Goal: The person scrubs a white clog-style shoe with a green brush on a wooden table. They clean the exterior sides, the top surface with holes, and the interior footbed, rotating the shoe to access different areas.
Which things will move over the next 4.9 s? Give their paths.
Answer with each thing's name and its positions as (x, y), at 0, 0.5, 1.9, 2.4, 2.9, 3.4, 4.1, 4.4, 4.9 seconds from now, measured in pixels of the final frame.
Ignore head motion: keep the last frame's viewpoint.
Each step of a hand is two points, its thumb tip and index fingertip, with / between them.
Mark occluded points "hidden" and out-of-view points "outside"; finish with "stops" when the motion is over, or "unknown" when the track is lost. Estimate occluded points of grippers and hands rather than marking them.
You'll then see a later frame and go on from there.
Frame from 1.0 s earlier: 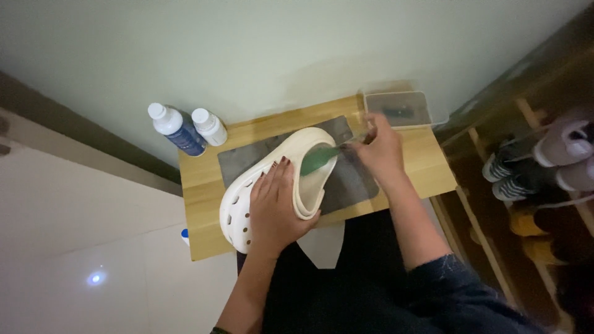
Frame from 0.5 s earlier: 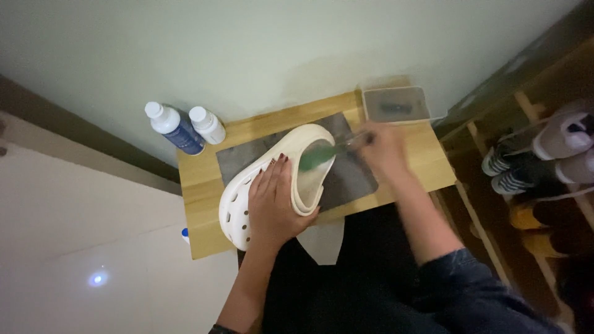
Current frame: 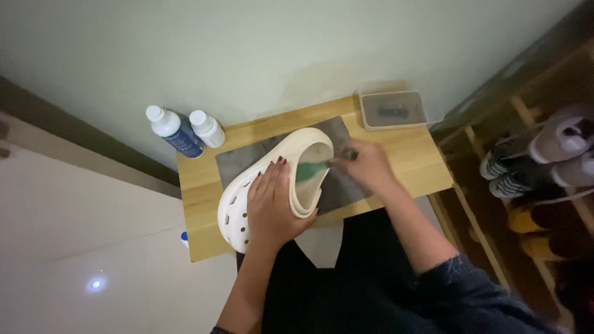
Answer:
green scrub brush: (325, 164) (333, 155) (355, 146) (353, 160) (334, 143) (342, 148) (361, 141) (329, 160) (337, 168)
right hand: (338, 161)/(338, 149) (350, 149)/(351, 138) (375, 142)/(384, 139) (372, 165)/(378, 157) (349, 133)/(351, 141) (365, 145)/(366, 143) (385, 137)/(385, 139) (339, 157)/(336, 151) (350, 170)/(348, 167)

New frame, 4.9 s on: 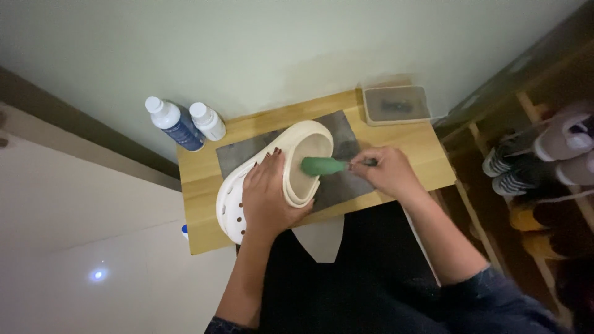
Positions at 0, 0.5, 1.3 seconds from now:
green scrub brush: (339, 165) (330, 141) (360, 142)
right hand: (352, 168)/(350, 164) (331, 138)/(337, 140) (373, 142)/(382, 138)

